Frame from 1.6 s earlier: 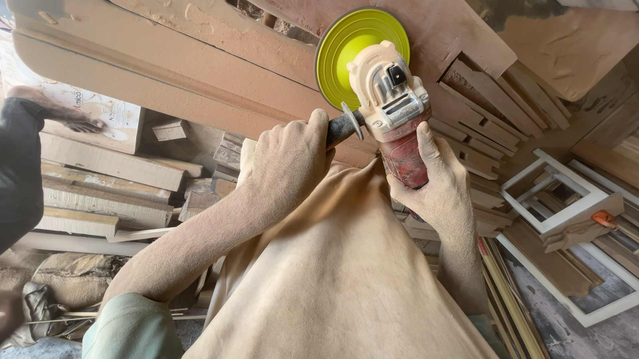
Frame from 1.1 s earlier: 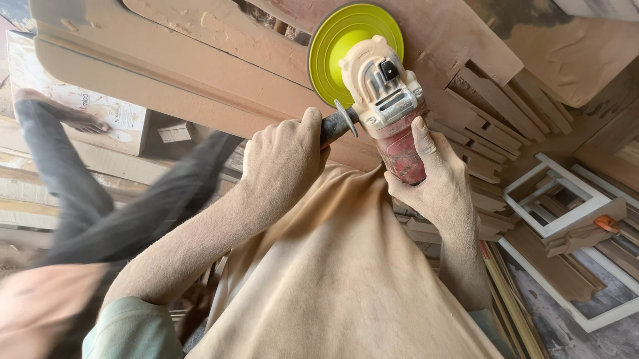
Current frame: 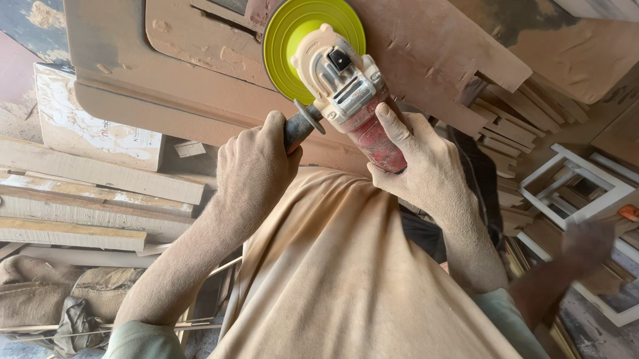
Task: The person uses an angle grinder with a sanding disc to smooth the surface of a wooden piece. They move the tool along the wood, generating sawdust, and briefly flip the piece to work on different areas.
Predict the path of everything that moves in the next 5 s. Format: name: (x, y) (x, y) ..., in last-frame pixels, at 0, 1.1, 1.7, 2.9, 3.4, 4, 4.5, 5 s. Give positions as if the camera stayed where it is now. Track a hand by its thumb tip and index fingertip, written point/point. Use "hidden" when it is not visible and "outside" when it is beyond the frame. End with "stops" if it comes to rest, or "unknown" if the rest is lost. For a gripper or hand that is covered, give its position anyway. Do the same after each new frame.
red angle grinder with yellow-green sanding disc: (341, 84) (244, 105) (426, 126) (420, 121) (416, 116) (405, 107) (397, 100) (389, 88)
left hand: (297, 141)/(276, 142) (221, 158)/(204, 165) (361, 164)/(348, 155) (357, 165)/(344, 159) (355, 162)/(341, 160) (349, 157)/(331, 155) (352, 160)/(326, 155) (335, 146)/(319, 144)
right hand: (376, 166)/(383, 101) (308, 169)/(289, 121) (418, 198)/(461, 153) (421, 194)/(458, 144) (418, 189)/(453, 138) (415, 181)/(444, 128) (411, 176)/(436, 117) (406, 167)/(428, 105)

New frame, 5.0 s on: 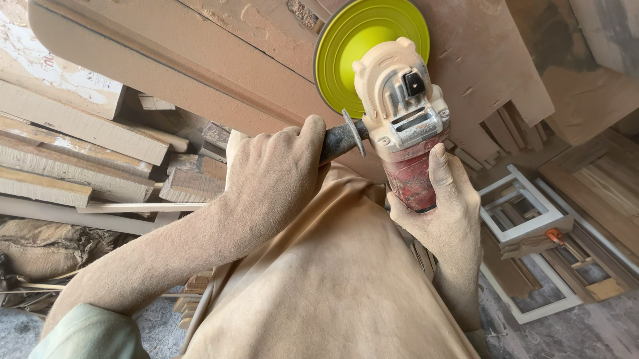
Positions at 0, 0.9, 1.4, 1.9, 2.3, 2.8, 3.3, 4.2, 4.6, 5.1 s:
red angle grinder with yellow-green sanding disc: (400, 106) (382, 84) (351, 76) (136, 101) (215, 50) (276, 16) outside outside outside outside
left hand: (324, 155)/(306, 149) (307, 141)/(284, 134) (277, 134)/(257, 136) (144, 172)/(125, 173) (172, 116)/(151, 113) (219, 77)/(199, 73) outside (326, 23)/(292, 9) (329, 25)/(298, 15) (331, 27)/(301, 12)
right hand: (394, 192)/(442, 143) (386, 178)/(427, 118) (362, 172)/(387, 102) (243, 180)/(188, 142) (279, 153)/(269, 97) (310, 135)/(350, 74) (401, 64)/outside (429, 67)/outside (432, 75)/outside (432, 78)/outside

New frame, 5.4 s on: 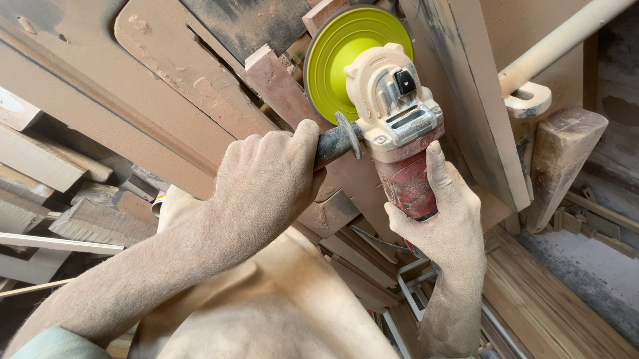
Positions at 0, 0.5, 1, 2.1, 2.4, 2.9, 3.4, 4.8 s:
red angle grinder with yellow-green sanding disc: (393, 108) (394, 113) (395, 117) (396, 125) (397, 127) (398, 130) (403, 134) (405, 141)
left hand: (320, 163)/(298, 150) (322, 166)/(300, 155) (325, 170)/(301, 160) (329, 178)/(306, 165) (328, 178)/(307, 166) (328, 180)/(308, 168) (333, 183)/(313, 170) (335, 187)/(318, 173)
right hand: (392, 208)/(435, 138) (392, 211)/(436, 143) (393, 214)/(438, 148) (394, 219)/(438, 153) (394, 221)/(440, 156) (394, 222)/(438, 159) (397, 225)/(442, 163) (397, 229)/(442, 169)

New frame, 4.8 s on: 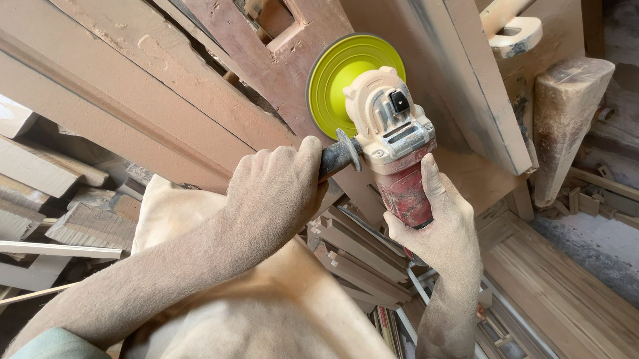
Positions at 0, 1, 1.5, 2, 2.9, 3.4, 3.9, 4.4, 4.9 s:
red angle grinder with yellow-green sanding disc: (389, 126) (386, 130) (387, 136) (390, 148) (411, 202) (399, 222) (395, 250) (328, 157) (338, 156)
left hand: (323, 178)/(304, 165) (324, 180)/(302, 171) (327, 184)/(304, 177) (336, 193)/(309, 185) (348, 235)/(332, 223) (337, 253)/(324, 237) (330, 250)/(325, 239) (256, 193)/(240, 184) (274, 194)/(255, 181)
right hand: (391, 216)/(429, 150) (389, 220)/(425, 155) (389, 222)/(426, 162) (389, 231)/(427, 173) (400, 273)/(443, 230) (382, 291)/(426, 250) (360, 306)/(413, 279) (324, 243)/(362, 193) (337, 241)/(370, 186)

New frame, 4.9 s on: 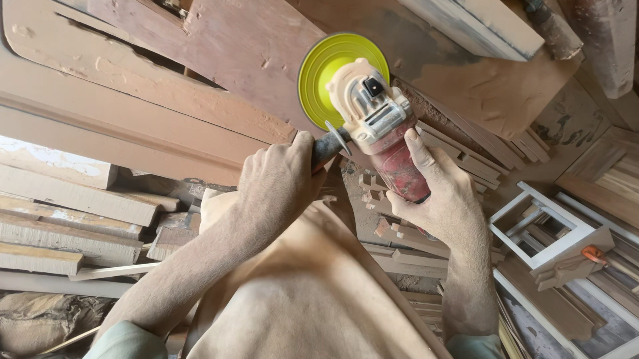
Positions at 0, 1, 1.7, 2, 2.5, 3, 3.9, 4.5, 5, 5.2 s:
red angle grinder with yellow-green sanding disc: (370, 110) (423, 177) (268, 71) (277, 70) (300, 70) (326, 77) (334, 77) (334, 78) stops
left hand: (322, 164)/(301, 156) (363, 194)/(353, 189) (228, 130)/(213, 130) (239, 130)/(222, 130) (261, 131)/(247, 130) (286, 135)/(269, 132) (306, 139)/(279, 132) (298, 139)/(280, 133) stops
right hand: (394, 195)/(409, 128) (417, 243)/(451, 194) (320, 161)/(304, 89) (327, 159)/(312, 83) (344, 157)/(337, 85) (366, 163)/(362, 90) (372, 162)/(372, 91) (374, 161)/(371, 91) (374, 164)/(371, 92) (377, 165)/(374, 92)

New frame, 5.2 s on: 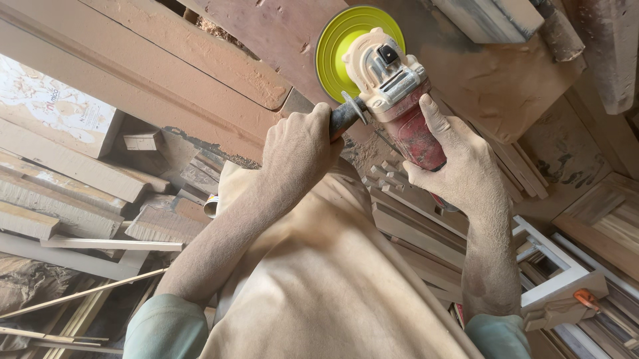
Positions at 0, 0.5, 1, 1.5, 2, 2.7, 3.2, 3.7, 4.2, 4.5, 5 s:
red angle grinder with yellow-green sanding disc: (385, 80) (392, 83) (397, 87) (402, 90) (414, 98) (435, 121) (439, 165) (365, 117) (303, 73) (312, 74) (342, 105)
left hand: (338, 136)/(320, 127) (345, 138)/(325, 127) (350, 141)/(331, 128) (351, 143)/(338, 128) (361, 146)/(346, 131) (374, 150)/(365, 143) (382, 177)/(374, 166) (302, 142)/(288, 135) (231, 95)/(218, 86) (239, 95)/(223, 85) (275, 123)/(263, 112)
right hand: (409, 169)/(425, 94) (412, 172)/(430, 98) (413, 173)/(436, 102) (418, 177)/(440, 106) (421, 184)/(452, 116) (430, 200)/(469, 142) (417, 227)/(463, 186) (353, 197)/(391, 142) (293, 168)/(328, 102) (299, 170)/(335, 107) (328, 189)/(363, 137)

